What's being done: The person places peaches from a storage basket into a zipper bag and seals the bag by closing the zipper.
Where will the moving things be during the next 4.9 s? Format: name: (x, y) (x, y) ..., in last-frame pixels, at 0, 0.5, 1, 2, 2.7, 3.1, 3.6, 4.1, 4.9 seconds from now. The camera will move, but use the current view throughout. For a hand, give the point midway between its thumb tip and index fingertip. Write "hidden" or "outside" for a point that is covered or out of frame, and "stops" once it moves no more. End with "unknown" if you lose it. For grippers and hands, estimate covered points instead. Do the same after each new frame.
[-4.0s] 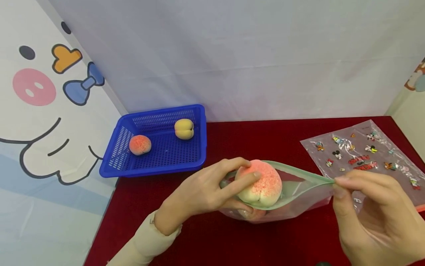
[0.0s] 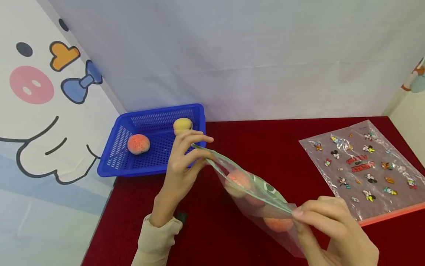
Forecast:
clear zipper bag with green seal: (258, 199) (255, 203) (256, 203) (271, 180) (273, 186) (268, 192) (265, 192) (262, 196) (258, 199)
pink and yellow peach: (238, 183) (233, 190) (231, 193) (242, 199) (256, 206) (255, 210) (256, 210) (255, 212) (255, 213)
pink and yellow peach: (278, 219) (277, 221) (276, 221) (269, 208) (274, 214) (277, 215) (276, 215) hidden hidden
left hand: (211, 158) (200, 155) (196, 164) (217, 152) (239, 160) (247, 165) (232, 163) (237, 165) (236, 165)
right hand: (291, 215) (295, 214) (304, 198) (346, 145) (290, 158) (270, 162) (269, 162) (253, 162) (243, 166)

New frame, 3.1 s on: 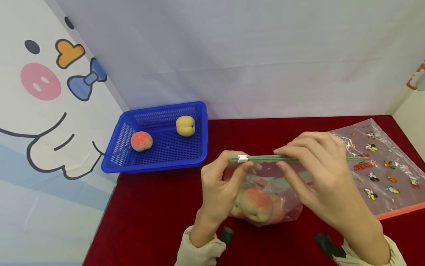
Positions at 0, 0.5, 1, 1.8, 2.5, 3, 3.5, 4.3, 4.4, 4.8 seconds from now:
clear zipper bag with green seal: (269, 188) (266, 188) (263, 191) (258, 194) (258, 194) (261, 195) stops
pink and yellow peach: (256, 205) (256, 205) (256, 207) (255, 208) (256, 208) (256, 212) (254, 221) stops
left hand: (248, 161) (234, 159) (239, 161) (238, 162) (228, 160) (218, 161) (212, 161) (205, 162) stops
right hand: (271, 158) (270, 158) (254, 158) (245, 162) (247, 160) (258, 165) (268, 169) (281, 172) (283, 172) (287, 171)

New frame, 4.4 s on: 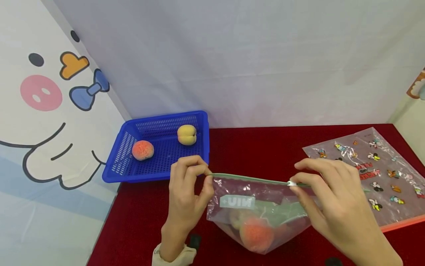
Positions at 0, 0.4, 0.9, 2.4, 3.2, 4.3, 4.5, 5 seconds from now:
clear zipper bag with green seal: (266, 211) (264, 209) (263, 210) (261, 207) (262, 199) (266, 183) (266, 175) (264, 158)
pink and yellow peach: (256, 234) (256, 233) (255, 233) (253, 234) (252, 225) (254, 212) (255, 203) (258, 180)
pink and yellow peach: hidden hidden hidden (276, 223) (274, 221) (273, 221) (273, 218) (269, 205)
pink and yellow peach: (238, 219) (238, 218) (237, 217) (238, 215) (238, 210) (237, 209) (237, 207) (241, 198)
left hand: (206, 171) (203, 171) (201, 171) (189, 172) (187, 161) (198, 133) (201, 121) (209, 104)
right hand: (285, 182) (289, 182) (294, 182) (321, 180) (342, 176) (350, 148) (340, 133) (312, 105)

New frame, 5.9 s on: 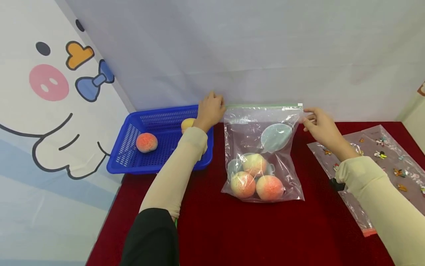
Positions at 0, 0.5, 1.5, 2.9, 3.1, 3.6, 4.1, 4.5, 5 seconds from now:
cartoon-print zipper bag with red seal: (375, 159) (375, 159) (375, 159) (375, 159) (375, 159) (375, 159) (375, 159) (375, 159) (368, 169)
pink and yellow peach: (254, 165) (254, 164) (251, 160) (248, 149) stops
pink and yellow peach: (270, 188) (270, 187) (271, 184) (265, 170) stops
pink and yellow peach: (243, 185) (244, 184) (244, 181) (242, 167) stops
left hand: (221, 109) (232, 119) (237, 174) (237, 165) (236, 166) (231, 171) (235, 181) (238, 186) (246, 192)
right hand: (294, 116) (282, 144) (283, 169) (270, 173) (273, 174) (308, 190) (343, 214) (351, 221) (353, 222)

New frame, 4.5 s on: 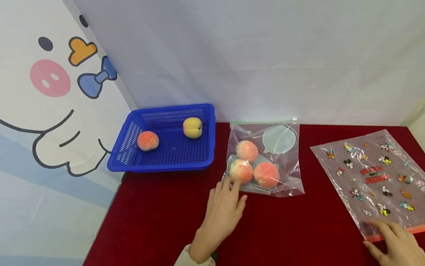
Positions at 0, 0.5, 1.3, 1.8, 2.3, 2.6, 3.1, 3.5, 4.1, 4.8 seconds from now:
cartoon-print zipper bag with red seal: (376, 178) (376, 178) (376, 178) (375, 179) (371, 182) (363, 188) (350, 192) (347, 194) (346, 196) (337, 191)
left hand: (239, 188) (246, 194) (261, 209) (273, 214) (290, 220) (296, 216) (302, 210) (295, 208) (294, 207) (283, 182)
right hand: (353, 227) (355, 229) (350, 236) (357, 223) (348, 217) (332, 213) (309, 210) (301, 209) (300, 212) (321, 226)

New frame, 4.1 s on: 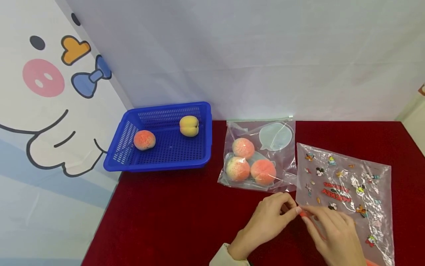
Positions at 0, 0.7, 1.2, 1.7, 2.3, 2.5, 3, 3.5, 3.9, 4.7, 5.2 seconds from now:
cartoon-print zipper bag with red seal: (341, 194) (331, 189) (325, 179) (326, 182) (319, 178) (316, 176) (313, 175) (310, 175) (311, 176) (310, 176) (313, 178)
left hand: (290, 205) (280, 180) (264, 164) (261, 162) (272, 183) (281, 191) (298, 200) (298, 201) (294, 197) stops
right hand: (297, 210) (317, 223) (331, 228) (332, 226) (321, 212) (320, 207) (309, 201) (303, 203) (300, 204) (301, 204) (305, 204)

